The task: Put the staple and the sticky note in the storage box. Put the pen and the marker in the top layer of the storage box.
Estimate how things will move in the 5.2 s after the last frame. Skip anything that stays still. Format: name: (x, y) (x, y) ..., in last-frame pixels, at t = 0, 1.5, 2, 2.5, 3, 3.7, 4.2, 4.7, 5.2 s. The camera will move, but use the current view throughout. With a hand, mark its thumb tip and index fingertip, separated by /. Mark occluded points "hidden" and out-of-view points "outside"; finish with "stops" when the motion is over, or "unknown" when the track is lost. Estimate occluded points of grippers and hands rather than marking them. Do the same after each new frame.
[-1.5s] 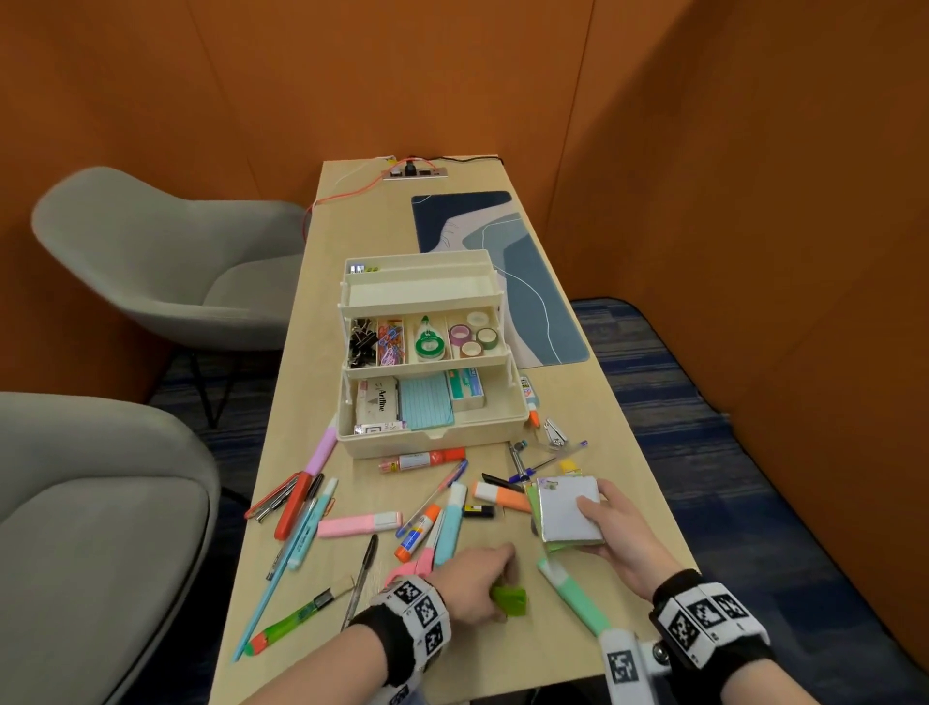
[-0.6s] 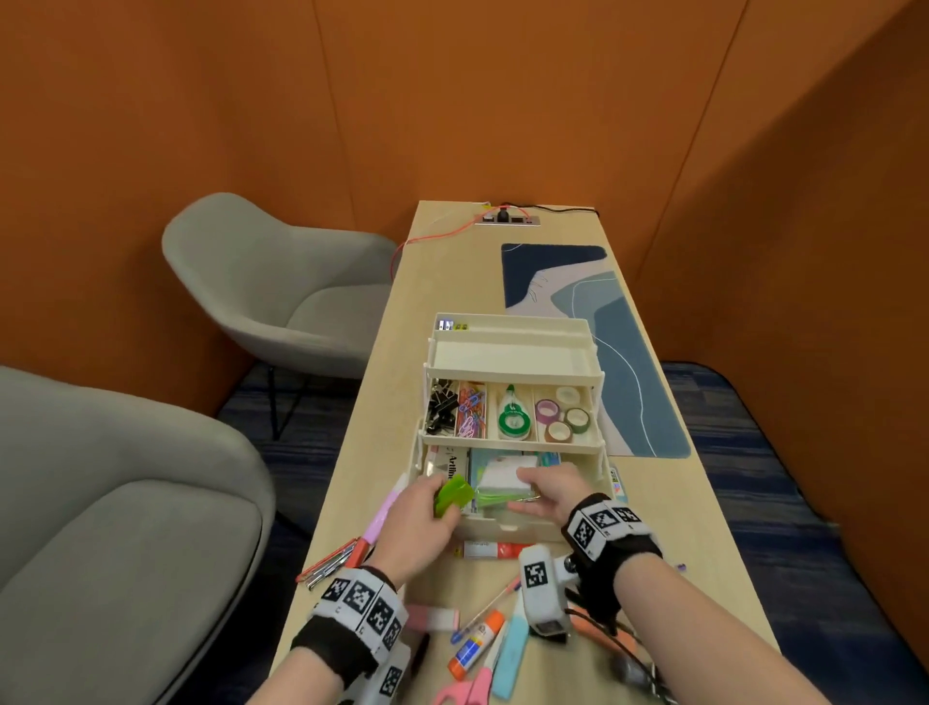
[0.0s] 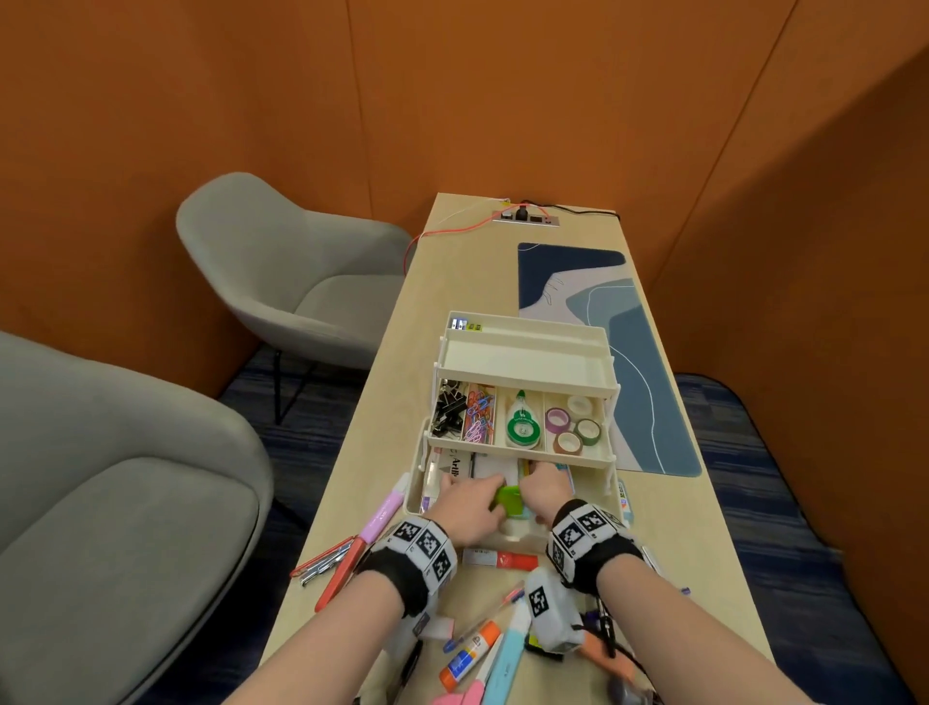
stack of sticky notes: (495, 471) (512, 484) (513, 482) (514, 488) (499, 480) stops
small green sticky note pad: (509, 500) (498, 470) (494, 468) (495, 465) (489, 471) stops
red stapler: (335, 565) (335, 565) (335, 565) (335, 565) (335, 565) (347, 560) (341, 563) (339, 557) (550, 506)
black ballpoint pen: (409, 666) (409, 666) (409, 666) (409, 666) (409, 666) (409, 666) (409, 666) outside hidden
pink scissors: (467, 693) (467, 693) (467, 693) (467, 693) (467, 693) (467, 693) (467, 693) (492, 649) outside
orange glue stick: (470, 654) (470, 654) (470, 654) (470, 654) (470, 654) (470, 654) (452, 683) (483, 649) (499, 664)
light blue highlighter: (508, 657) (508, 657) (508, 657) (508, 657) (508, 657) (508, 657) (516, 621) (520, 658) (520, 658)
left hand: (500, 503)/(497, 500) (503, 479)/(497, 477) (506, 487)/(501, 485) (508, 480)/(503, 466) (476, 562)/(488, 553) (344, 594)/(331, 573) (335, 582)/(333, 562) (329, 583)/(334, 558) (534, 522)/(539, 498)
right hand: (529, 480)/(527, 480) (545, 496)/(530, 473) (543, 503)/(520, 477) (532, 507)/(521, 483) (567, 572)/(546, 566) (493, 627)/(472, 590) (475, 701)/(450, 676) outside/(423, 688) outside/(568, 681)

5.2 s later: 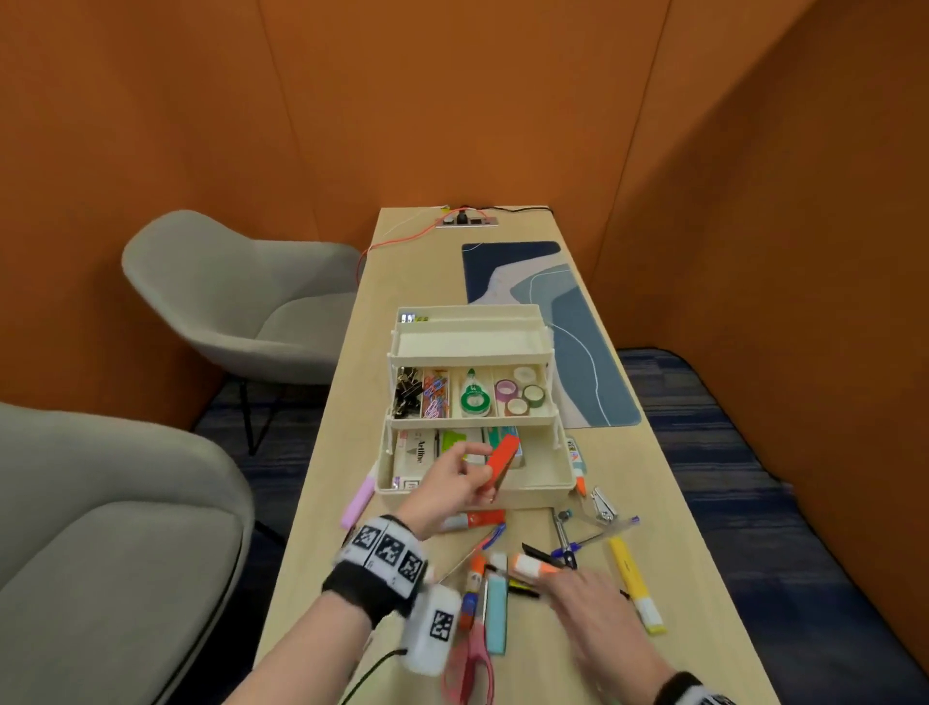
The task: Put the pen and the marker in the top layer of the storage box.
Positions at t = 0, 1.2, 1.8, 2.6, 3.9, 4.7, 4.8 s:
red stapler: (501, 459) (528, 444) (529, 460) stops
black ballpoint pen: hidden (547, 335) (484, 307) (491, 315) stops
black capped pen: (338, 558) (338, 558) (341, 556) (344, 552) (416, 538) (546, 530) (548, 532)
blue ballpoint pen with orange-tinted barrel: (482, 545) (482, 545) (482, 545) (457, 568) (598, 516) (586, 510) (589, 508)
pink highlighter: (384, 590) (384, 590) (384, 590) (384, 590) (423, 583) (393, 591) (393, 591)
left hand: (488, 473)/(491, 453) (527, 446)/(517, 447) (414, 492)/(413, 494) (336, 567)/(332, 570) (407, 564)/(406, 562) (525, 537)/(539, 535) (524, 540)/(539, 539)
right hand: (552, 641)/(532, 600) (562, 342)/(558, 335) (510, 299)/(499, 304) (481, 519)/(465, 522) (625, 541)/(611, 531) (585, 542)/(590, 544) (586, 534)/(588, 544)

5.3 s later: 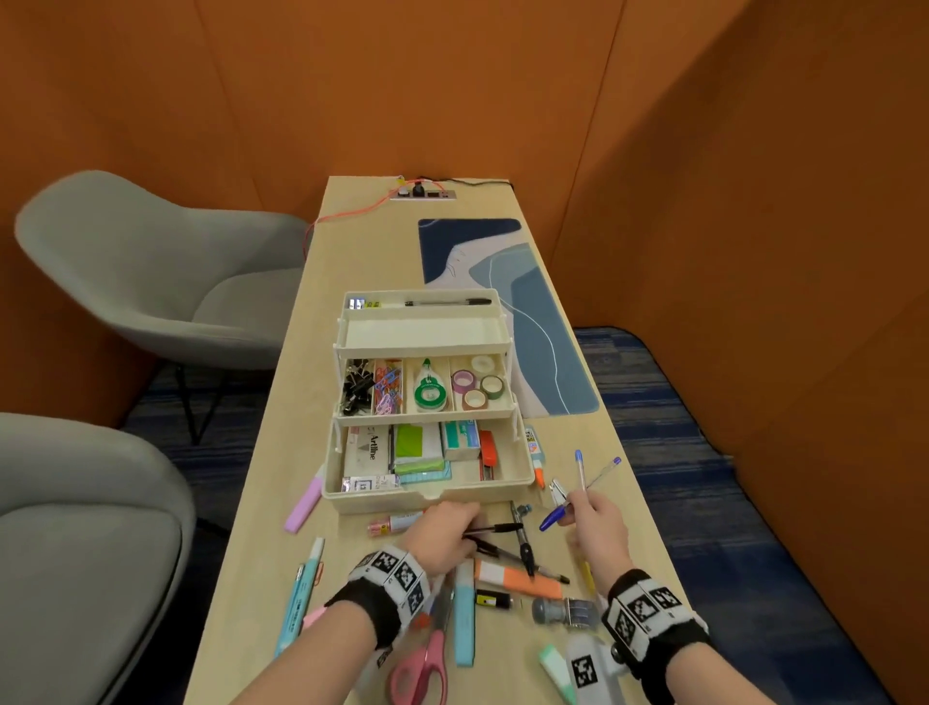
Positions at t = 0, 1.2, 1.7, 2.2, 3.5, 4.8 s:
black capped pen: (495, 528) hidden (453, 295) (415, 301) (446, 298) (446, 298)
blue ballpoint pen with orange-tinted barrel: (582, 477) hidden (509, 308) (430, 291) (451, 300) hidden
clear pen with blue cap: (581, 493) hidden (511, 315) (418, 301) (458, 301) hidden

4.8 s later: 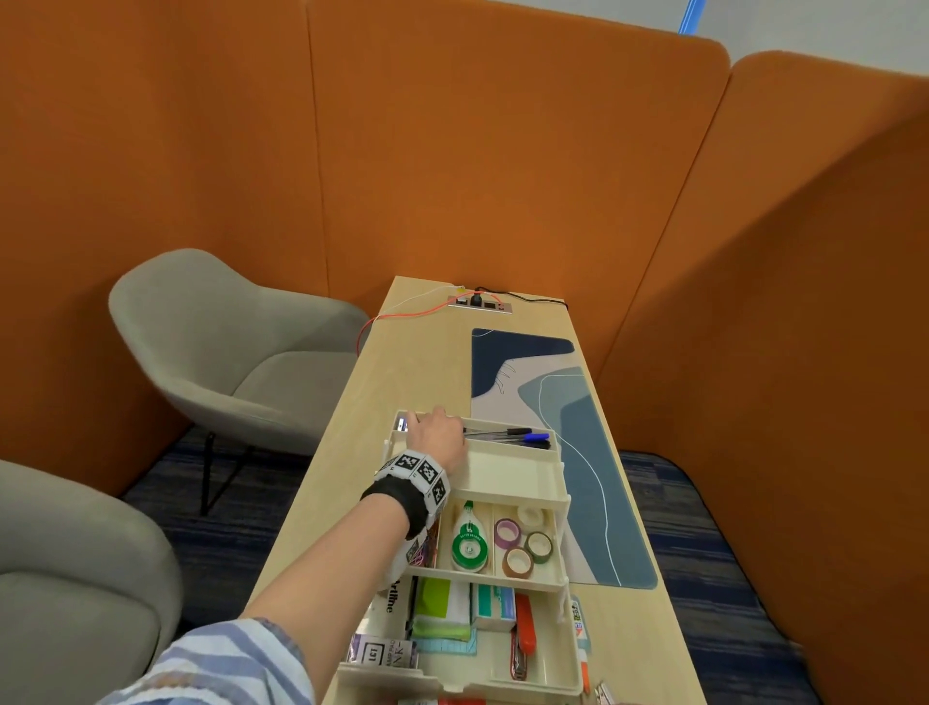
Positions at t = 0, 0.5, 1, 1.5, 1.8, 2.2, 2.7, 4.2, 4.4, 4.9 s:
thin light blue pencil: hidden hidden hidden hidden outside outside outside outside outside (497, 646)

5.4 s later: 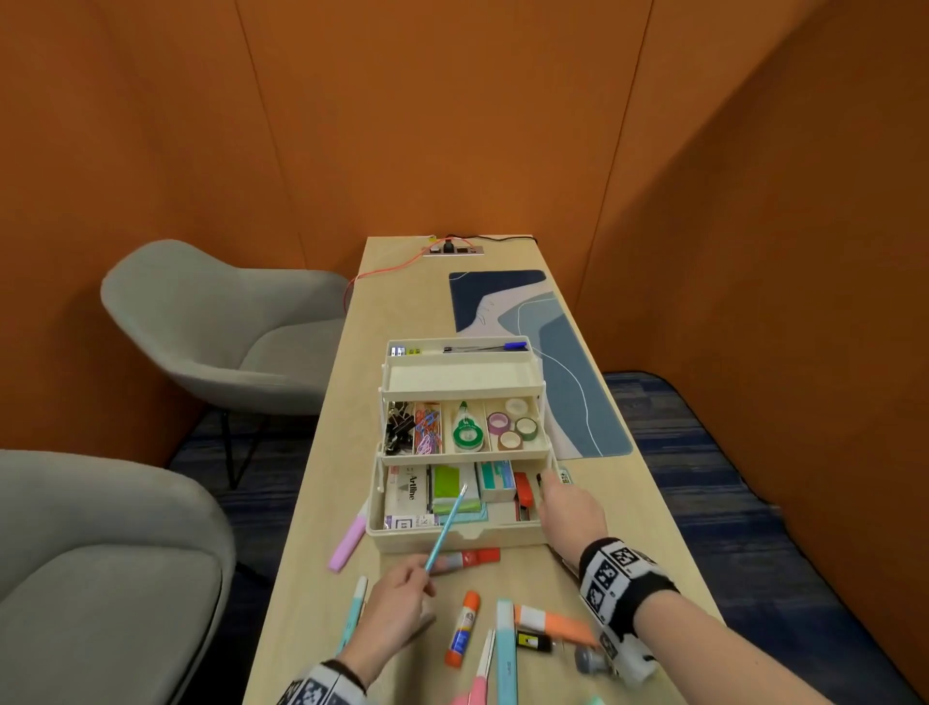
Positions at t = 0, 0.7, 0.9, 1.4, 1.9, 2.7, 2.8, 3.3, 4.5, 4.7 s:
thin light blue pencil: (446, 531) (481, 337) (486, 349) (488, 348) hidden hidden hidden hidden hidden hidden
metal drawing compass: (577, 573) (577, 573) (577, 573) (577, 573) (569, 564) (567, 490) (551, 478) (536, 481) (543, 499) (543, 499)
left hand: (419, 574)/(441, 577) (445, 340)/(454, 337) (452, 344)/(463, 343) (465, 355)/(473, 348) (477, 618)/(493, 620) (429, 654)/(446, 658) (428, 652)/(445, 655) (461, 580)/(476, 579) (527, 508)/(515, 510) (516, 503)/(506, 503)
right hand: (552, 495)/(545, 487) (513, 566)/(549, 563) (606, 625)/(592, 620) (593, 579)/(577, 564) (584, 582)/(585, 567) (568, 504)/(558, 507) (552, 490)/(548, 498) (529, 498)/(535, 499) (611, 601)/(591, 594) (616, 574)/(599, 553)

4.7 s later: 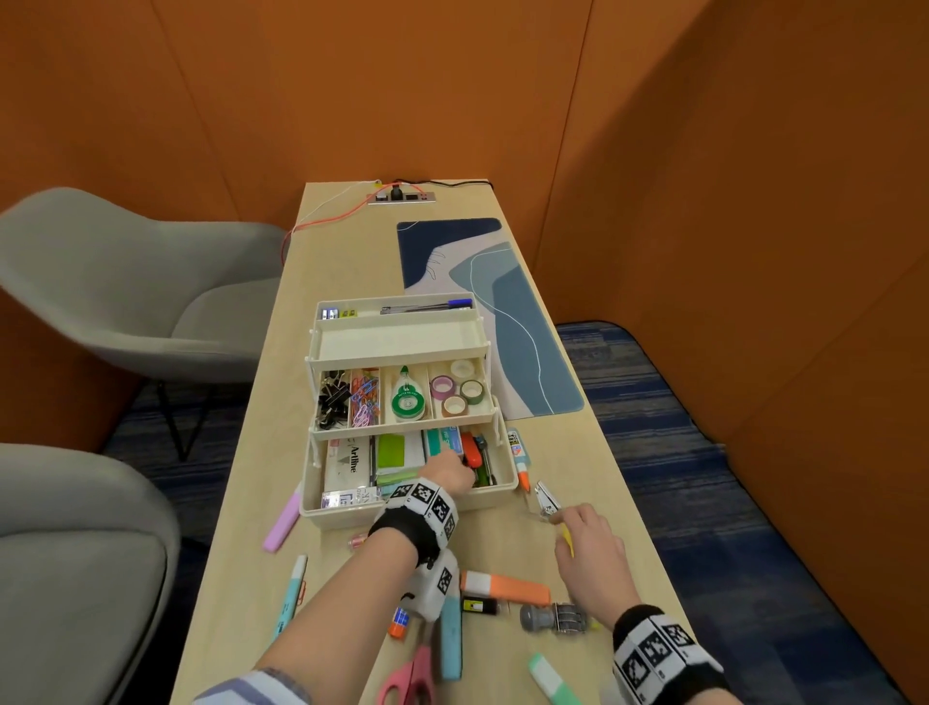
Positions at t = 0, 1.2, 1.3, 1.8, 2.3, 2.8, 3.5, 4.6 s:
red stapler: (472, 451) (442, 448) stops
small metal staple remover: (547, 500) (544, 503) (545, 501) (526, 522) (524, 504) (465, 397) (410, 380) (411, 375)
green correction tape: (408, 398) (410, 379) hidden hidden hidden (380, 377) (360, 442) (408, 392)
left hand: (462, 468)/(453, 468) (426, 399)/(420, 376) (426, 401)/(415, 377) (425, 408)/(410, 377) (427, 406)/(417, 392) (404, 378)/(406, 378) (376, 446)/(383, 429) (413, 401)/(405, 382)
right hand: (560, 535)/(544, 515) (533, 523)/(529, 521) (532, 523)/(528, 520) (506, 546)/(500, 527) (506, 529)/(493, 516) (446, 398)/(440, 382) (403, 413)/(402, 411) (426, 393)/(415, 383)

